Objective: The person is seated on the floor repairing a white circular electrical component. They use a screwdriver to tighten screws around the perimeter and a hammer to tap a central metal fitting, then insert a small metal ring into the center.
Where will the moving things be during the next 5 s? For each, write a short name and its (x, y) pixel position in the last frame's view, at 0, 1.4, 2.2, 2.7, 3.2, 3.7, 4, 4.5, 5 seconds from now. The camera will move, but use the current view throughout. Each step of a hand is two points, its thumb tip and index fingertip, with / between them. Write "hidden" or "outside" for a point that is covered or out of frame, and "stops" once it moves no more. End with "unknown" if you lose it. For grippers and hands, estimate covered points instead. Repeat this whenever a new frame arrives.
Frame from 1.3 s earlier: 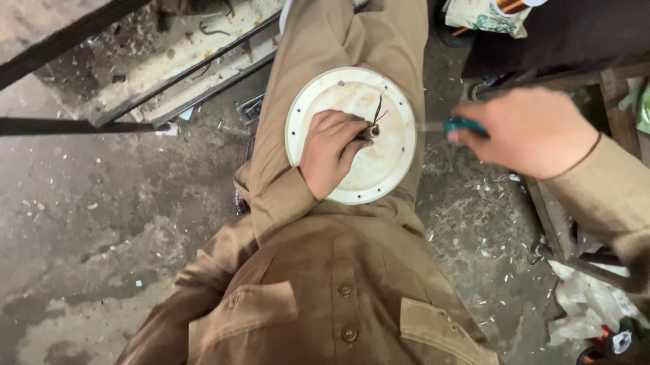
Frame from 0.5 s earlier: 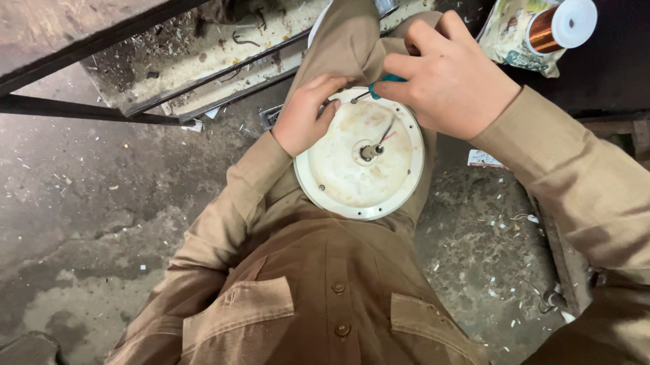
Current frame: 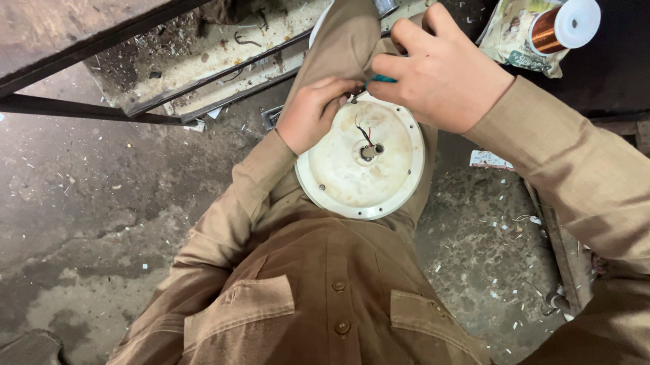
teal-handled screwdriver: (378, 81) (374, 80) (378, 83) (371, 82) (369, 82) (368, 78) (363, 86) stops
left hand: (345, 99)/(360, 86) (362, 97)/(373, 68) (369, 99)/(370, 65) (368, 97)/(371, 61) (370, 100)/(374, 56) (364, 97)/(368, 58) (358, 71)/(374, 51) (359, 67)/(371, 45) (364, 78)/(371, 36)
right hand: (391, 92)/(384, 87) (382, 88)/(373, 54) (362, 64)/(386, 36) (362, 65)/(370, 29) (354, 67)/(378, 41) (349, 68)/(378, 33) (363, 71)/(357, 39) (361, 64)/(361, 37) (358, 63)/(357, 31)

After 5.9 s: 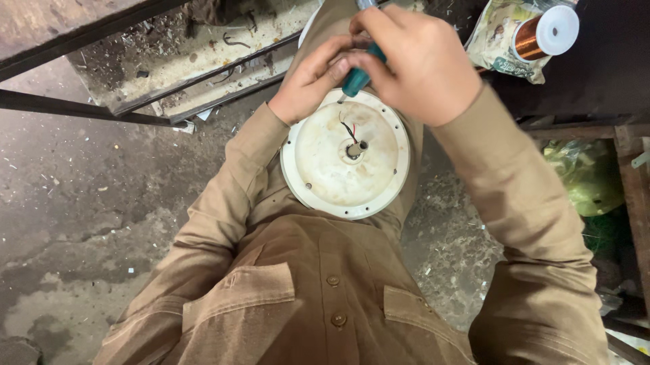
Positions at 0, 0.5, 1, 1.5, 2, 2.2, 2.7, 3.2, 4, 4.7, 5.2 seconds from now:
white round fan motor housing: (345, 153) (346, 152) (348, 154) (353, 147) (351, 143) (348, 139) (351, 144) (351, 144) (340, 110) stops
teal-handled screwdriver: (359, 77) (360, 74) (353, 85) (378, 81) (374, 87) (381, 79) (378, 89) (412, 86) (412, 36) (437, 156) (439, 153)
left hand: (346, 73)/(358, 48) (352, 97)/(359, 50) (353, 154)/(361, 134) (379, 155)/(371, 140) (377, 149)/(377, 134) (375, 149)/(376, 134) (379, 151)/(380, 135) (371, 163)/(380, 124) (356, 128)/(368, 97) (351, 119)/(363, 99) (351, 120)/(360, 99)
right hand: (357, 53)/(358, 28) (367, 67)/(360, 32) (377, 80)/(368, 69) (371, 68)/(413, 82) (376, 93)/(400, 80) (374, 83)/(404, 69) (379, 95)/(392, 88) (408, 97)/(421, 98) (400, 43)/(399, 32) (440, 166)/(458, 158) (442, 157)/(460, 150)

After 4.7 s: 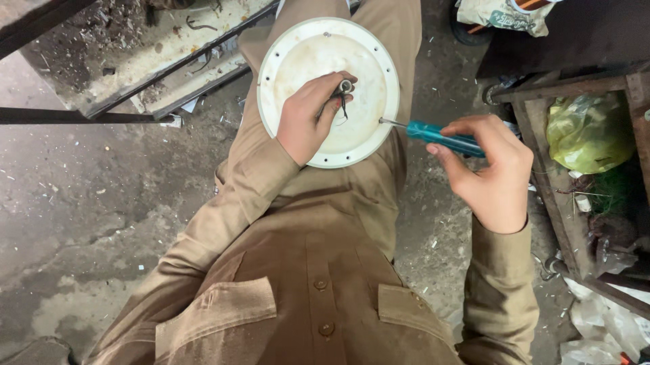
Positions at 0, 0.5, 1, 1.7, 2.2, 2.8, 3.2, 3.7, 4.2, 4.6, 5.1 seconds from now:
teal-handled screwdriver: (431, 134) (432, 130) (434, 127) (422, 119) (403, 119) (413, 125) (406, 119) (408, 120) (416, 122) (417, 117) (429, 128)
left hand: (337, 100)/(347, 77) (337, 101)/(344, 77) (340, 99)/(347, 75) (338, 104)/(341, 73) (404, 133)/(405, 97) (408, 135)/(421, 107) (405, 132)/(416, 100) (405, 136)/(411, 99) (399, 131)/(412, 100) (397, 135)/(409, 101) (398, 132)/(406, 104)
right hand: (435, 144)/(453, 133) (435, 134)/(455, 125) (440, 120)/(460, 121) (423, 122)/(441, 93) (400, 101)/(433, 99) (417, 129)/(431, 93) (416, 122)/(430, 91) (424, 124)/(432, 98) (432, 120)/(436, 103) (411, 126)/(433, 98) (427, 138)/(449, 97)

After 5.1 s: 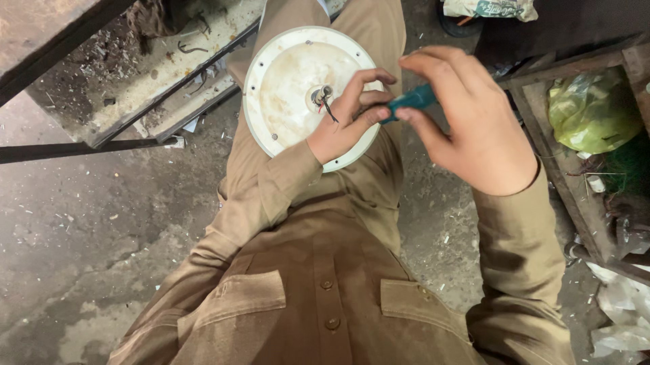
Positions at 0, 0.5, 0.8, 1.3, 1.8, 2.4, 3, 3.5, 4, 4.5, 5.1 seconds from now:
white round fan motor housing: (313, 98) (312, 100) (312, 104) (312, 99) (310, 99) (313, 97) (315, 100) (314, 98) (319, 94) (311, 97) (301, 92)
teal-handled screwdriver: (403, 103) (392, 94) (395, 105) (398, 98) (397, 108) (394, 114) (397, 110) (384, 115) (404, 107) (391, 116) (400, 123)
left hand: (384, 117)/(388, 89) (379, 115)/(383, 84) (380, 117)/(391, 101) (381, 114)/(391, 95) (385, 131)/(389, 103) (387, 128)/(396, 102) (388, 127)/(395, 103) (380, 140)/(388, 104) (332, 98)/(332, 74) (328, 107)/(326, 85) (325, 106)/(327, 85)
right hand: (404, 114)/(415, 68) (399, 108)/(400, 65) (400, 107)/(401, 71) (397, 97)/(408, 61) (383, 103)/(405, 70) (392, 101)/(399, 57) (405, 122)/(386, 67) (374, 108)/(388, 72) (419, 118)/(408, 94) (415, 130)/(403, 108) (399, 138)/(417, 116)

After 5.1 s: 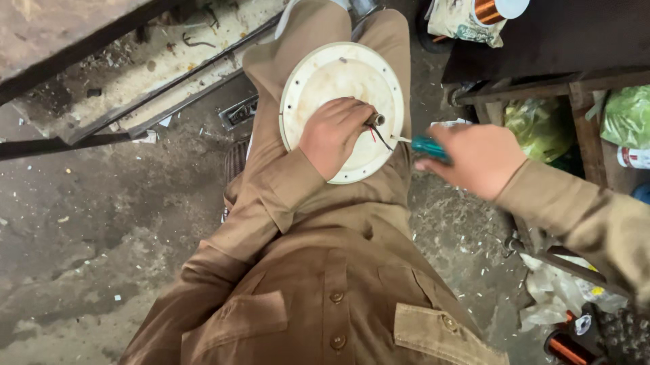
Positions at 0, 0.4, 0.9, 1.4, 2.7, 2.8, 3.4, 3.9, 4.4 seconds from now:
white round fan motor housing: (341, 113) (336, 109) (339, 113) (344, 113) (347, 116) (348, 113) (347, 123) (354, 121) (356, 117)
left hand: (363, 128)/(370, 109) (363, 126)/(369, 107) (366, 125)/(367, 108) (367, 122)/(365, 101) (372, 131)/(374, 113) (376, 130)/(371, 115) (379, 136)/(361, 123) (377, 129)/(382, 109) (374, 128)/(378, 110)
right hand: (426, 161)/(442, 141) (406, 148)/(422, 156) (411, 144)/(427, 149) (426, 155)/(429, 135) (420, 144)/(422, 136) (424, 145)/(424, 142) (423, 148)/(431, 146) (439, 160)/(441, 140) (438, 149)/(441, 137)

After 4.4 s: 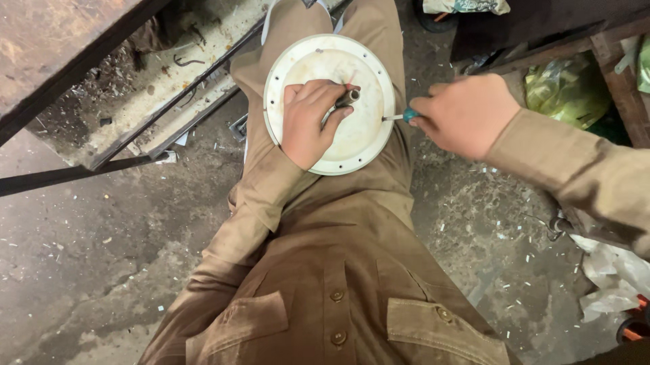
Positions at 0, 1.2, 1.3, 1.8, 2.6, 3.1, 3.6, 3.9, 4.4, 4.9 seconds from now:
white round fan motor housing: (329, 104) (318, 95) (318, 94) (325, 97) (329, 99) (322, 93) (322, 89) (334, 101) stops
teal-handled screwdriver: (415, 116) (407, 119) (408, 119) (415, 110) (412, 109) (411, 116) (423, 112) (453, 100) (450, 125) (433, 113)
left hand: (350, 113)/(350, 94) (346, 107)/(348, 89) (346, 107)/(347, 88) (352, 103)/(348, 88) (365, 109)/(343, 95) (357, 107)/(353, 85) (351, 106)/(351, 82) (366, 111)/(340, 101) (344, 144)/(332, 130) (382, 151)/(392, 117)
right hand: (422, 124)/(425, 111) (419, 132)/(414, 113) (403, 122)/(418, 123) (433, 127)/(427, 106) (446, 116)/(411, 99) (437, 126)/(420, 106) (418, 120)/(436, 113) (450, 120)/(472, 96) (445, 135)/(461, 121) (424, 120)/(442, 104)

